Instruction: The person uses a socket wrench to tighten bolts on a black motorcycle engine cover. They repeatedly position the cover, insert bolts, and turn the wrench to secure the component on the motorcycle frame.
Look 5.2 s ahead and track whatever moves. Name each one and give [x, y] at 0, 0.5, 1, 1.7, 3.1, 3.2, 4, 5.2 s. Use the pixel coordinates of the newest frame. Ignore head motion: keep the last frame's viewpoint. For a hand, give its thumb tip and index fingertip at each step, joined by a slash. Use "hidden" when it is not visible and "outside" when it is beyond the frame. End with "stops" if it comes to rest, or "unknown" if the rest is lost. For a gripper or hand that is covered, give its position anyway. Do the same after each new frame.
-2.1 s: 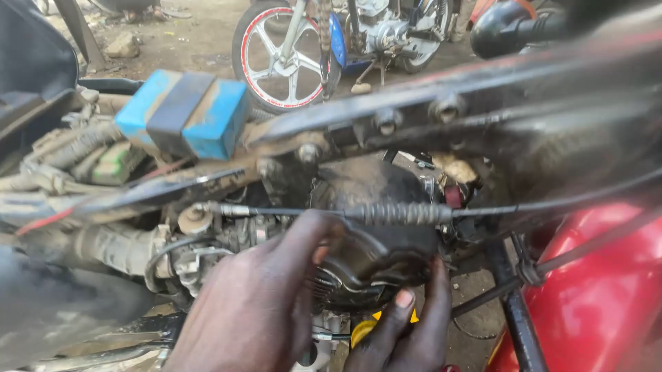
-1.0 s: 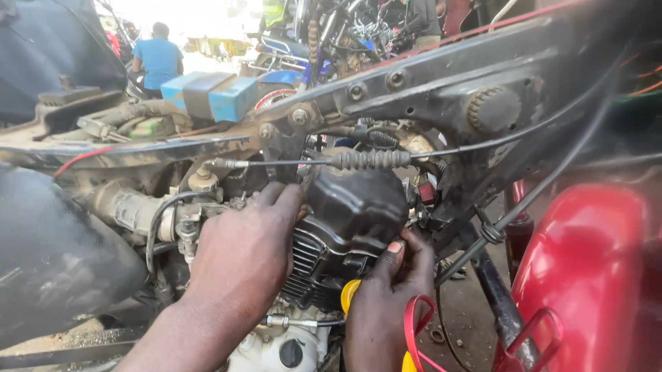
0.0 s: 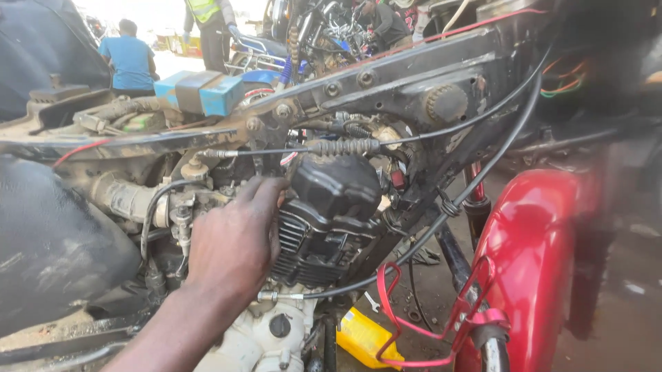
black engine cover: [335, 188] [334, 185] [328, 180] [328, 180] hidden hidden [294, 174] [297, 189]
small metal bolt: hidden hidden hidden hidden hidden hidden [271, 180] [268, 193]
left hand: [275, 203]/[283, 184] [262, 229]/[283, 184] [266, 237]/[287, 203] [281, 233]/[301, 223] [276, 211]/[274, 181] [276, 209]/[276, 174] [273, 198]/[274, 183] [270, 209]/[281, 186]

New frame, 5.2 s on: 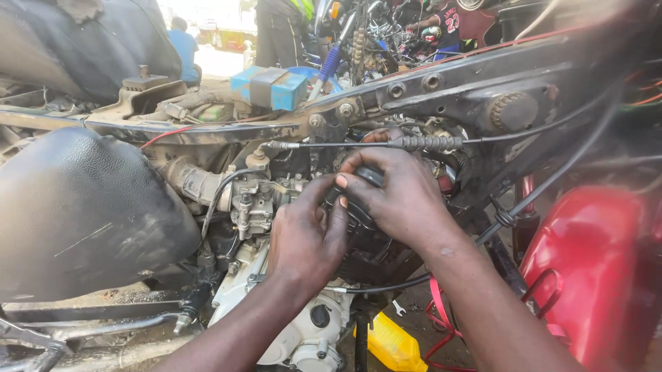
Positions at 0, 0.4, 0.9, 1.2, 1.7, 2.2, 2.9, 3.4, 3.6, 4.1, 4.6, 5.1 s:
left hand: [339, 200]/[349, 180] [336, 197]/[348, 185] [333, 199]/[342, 183] [336, 199]/[340, 183] [333, 198]/[341, 182] [339, 200]/[344, 181] [339, 197]/[343, 183] [347, 199]/[351, 181] [347, 203]/[346, 178] [313, 206]/[327, 175] [331, 212]/[333, 178] [335, 215]/[336, 185]
right hand: [341, 175]/[336, 172] [341, 185]/[336, 172] [344, 182]/[335, 172] [342, 181]/[331, 170] [343, 181]/[335, 173] [348, 185]/[340, 177] [333, 178]/[341, 178] [352, 185]/[348, 177] [346, 177]/[348, 177] [345, 182]/[341, 173] [341, 176]/[339, 166] [349, 179]/[350, 176]

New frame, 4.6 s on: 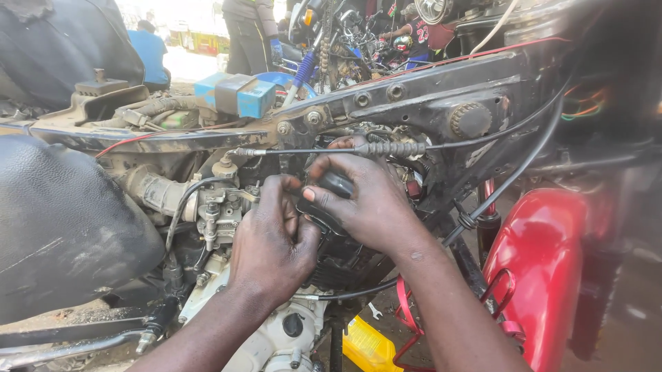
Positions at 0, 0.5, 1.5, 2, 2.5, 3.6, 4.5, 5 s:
left hand: [297, 220]/[300, 186] [301, 223]/[303, 194] [311, 209]/[312, 185] [313, 201]/[311, 198] [315, 204]/[308, 199] [316, 200]/[307, 197] [314, 199]/[304, 192] [315, 201]/[304, 191]
right hand: [306, 184]/[305, 174] [315, 187]/[316, 184] [314, 191]/[313, 185] [313, 189]/[313, 185] [307, 190]/[310, 181] [317, 194]/[309, 187] stops

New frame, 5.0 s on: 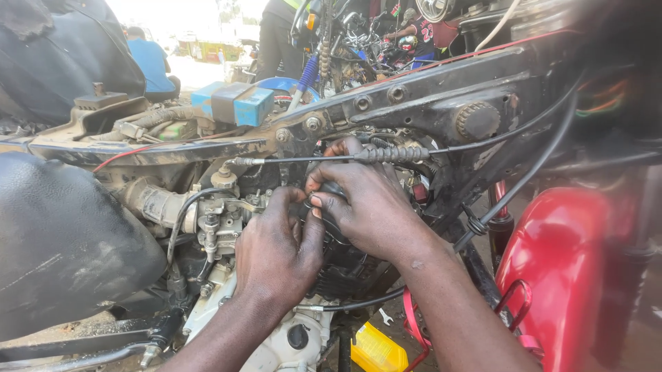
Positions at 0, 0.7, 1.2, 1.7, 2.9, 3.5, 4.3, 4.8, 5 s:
black engine cover: [334, 194] [338, 199] [339, 199] [336, 200] [337, 198] [330, 222] [330, 222] [366, 208] [373, 205]
small metal bolt: hidden hidden hidden hidden hidden [289, 252] [349, 210] [412, 229] [410, 230]
left hand: [316, 210]/[305, 200] [310, 216]/[307, 200] [310, 215]/[306, 198] [307, 210]/[305, 199] [308, 215]/[308, 194] [282, 209]/[292, 190] [339, 225]/[330, 227] [359, 240]/[323, 179] [359, 243]/[324, 186]
right hand: [316, 201]/[312, 194] [308, 192]/[304, 194] [314, 195]/[308, 190] [313, 196]/[305, 194] [314, 194]/[304, 193] [289, 235]/[293, 235] [353, 192]/[360, 196] [417, 240]/[415, 234] [407, 245]/[419, 239]

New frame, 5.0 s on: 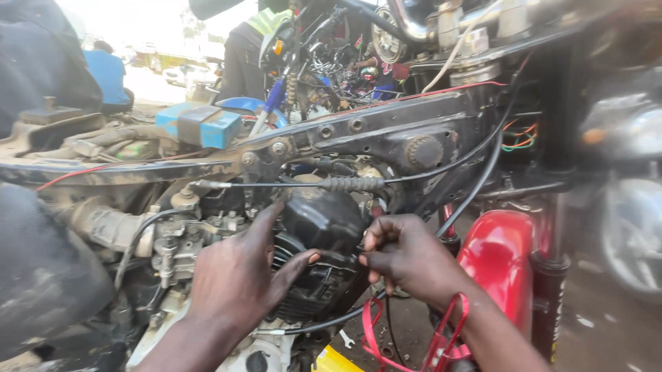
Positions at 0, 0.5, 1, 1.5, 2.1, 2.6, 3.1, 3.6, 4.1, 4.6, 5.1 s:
right hand: [358, 260]/[369, 254] [367, 257]/[357, 256] [363, 243]/[374, 240] [365, 239]/[378, 241] [363, 240]/[372, 242] [367, 238]/[369, 238] [364, 243]/[368, 249] [363, 251]/[366, 254] [357, 256]/[362, 265] [354, 254]/[368, 269] [358, 254]/[368, 268]

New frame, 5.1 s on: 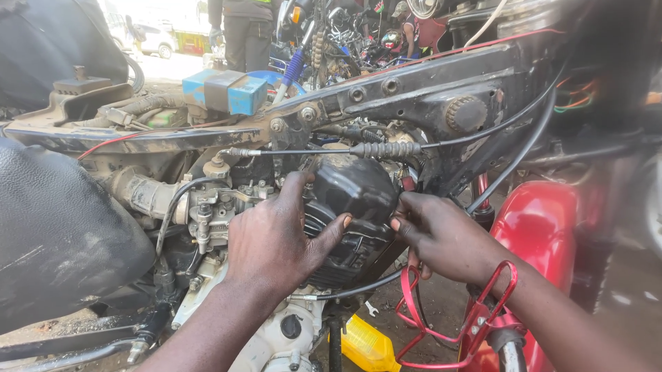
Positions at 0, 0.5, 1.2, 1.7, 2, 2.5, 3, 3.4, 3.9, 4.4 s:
left hand: [345, 219]/[309, 176] [344, 220]/[310, 177] [344, 220]/[310, 178] [332, 214]/[310, 173] [307, 200]/[302, 182] [310, 191]/[304, 184] stops

